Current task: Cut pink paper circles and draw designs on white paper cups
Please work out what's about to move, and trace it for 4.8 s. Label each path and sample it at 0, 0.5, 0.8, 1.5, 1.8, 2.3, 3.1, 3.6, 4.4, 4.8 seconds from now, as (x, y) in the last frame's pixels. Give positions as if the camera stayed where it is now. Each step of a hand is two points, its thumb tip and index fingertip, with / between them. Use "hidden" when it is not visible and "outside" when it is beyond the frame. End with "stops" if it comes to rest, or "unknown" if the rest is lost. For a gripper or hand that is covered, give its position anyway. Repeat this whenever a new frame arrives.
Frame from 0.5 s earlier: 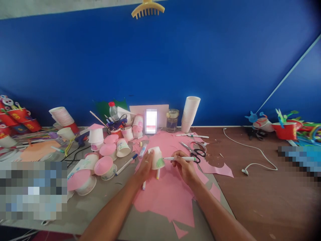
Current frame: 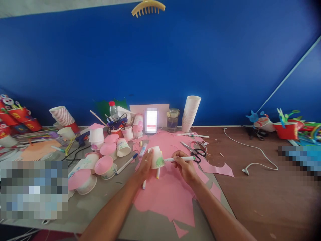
white paper cup with green drawing: hidden (157, 156) (157, 153) (153, 141) stops
white marker with green ends: (180, 159) (182, 161) (181, 160) (182, 160) (182, 158) (178, 155) (182, 151) (185, 153) (183, 152) (181, 151)
green marker cap: hidden hidden hidden (143, 152) (143, 147) (148, 153) (160, 169) (153, 176) (171, 165) (171, 163)
right hand: (174, 158)/(174, 162) (175, 152)/(170, 149) (175, 153)/(171, 149) (176, 152)/(172, 148) (177, 152)/(173, 147) (177, 151)/(173, 144) (181, 152)/(176, 143) (182, 150)/(176, 145) (185, 147)/(179, 153) (181, 148)/(177, 152)

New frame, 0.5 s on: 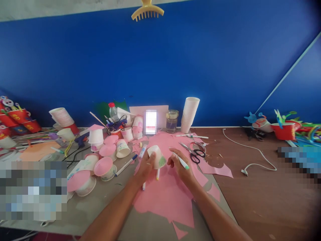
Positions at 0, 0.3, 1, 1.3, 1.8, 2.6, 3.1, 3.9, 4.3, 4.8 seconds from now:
white paper cup with green drawing: (157, 157) (157, 154) (152, 142) stops
white marker with green ends: (181, 161) (181, 161) (181, 161) (181, 159) (178, 156) (181, 152) (184, 153) (183, 153) (181, 152) (179, 153)
green marker cap: hidden hidden (143, 153) (143, 147) (148, 154) (159, 170) (153, 177) (170, 165) stops
left hand: (156, 152)/(156, 151) (155, 150)/(154, 148) (146, 155)/(142, 142) (147, 149)/(142, 142) (156, 154)/(148, 150) (167, 172)/(161, 165) (160, 177)/(155, 169) (171, 163)/(169, 167) (171, 163)/(171, 165) (171, 162)/(172, 165)
right hand: (174, 153)/(170, 149) (174, 154)/(171, 150) (175, 153)/(172, 149) (176, 153)/(173, 148) (176, 151)/(172, 145) (180, 152)/(175, 144) (181, 151)/(176, 145) (185, 147)/(178, 154) (181, 149)/(176, 153) (179, 149)/(175, 153)

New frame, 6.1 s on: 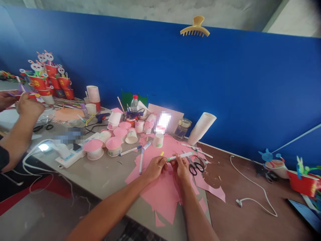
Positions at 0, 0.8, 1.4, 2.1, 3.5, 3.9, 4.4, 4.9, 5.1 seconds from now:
white marker with green ends: (181, 156) (178, 157) (176, 157) (167, 163) hidden (168, 154) stops
green marker cap: (168, 159) (168, 160) (166, 165) (164, 170) hidden hidden hidden hidden hidden
white marker with blue ends: (130, 151) (130, 151) (130, 151) (134, 148) (171, 156) (171, 158) (166, 168) (163, 174) (162, 176)
blue marker cap: (139, 147) (139, 147) (139, 147) (139, 147) (178, 147) (178, 149) (172, 155) stops
left hand: (168, 157)/(167, 165) (167, 161)/(168, 164) (165, 160)/(167, 162) (136, 152)/(137, 150) (169, 161)/(168, 160) (168, 165)/(169, 167) (172, 162)/(169, 170) (171, 161)/(166, 165) (171, 162)/(166, 167)
right hand: (177, 154)/(174, 156) (174, 155)/(170, 157) (174, 155)/(170, 161) (167, 160)/(167, 157) (174, 159)/(172, 147) (183, 152)/(177, 148) (170, 154)/(167, 158) (169, 154)/(163, 160) (168, 154)/(165, 161)

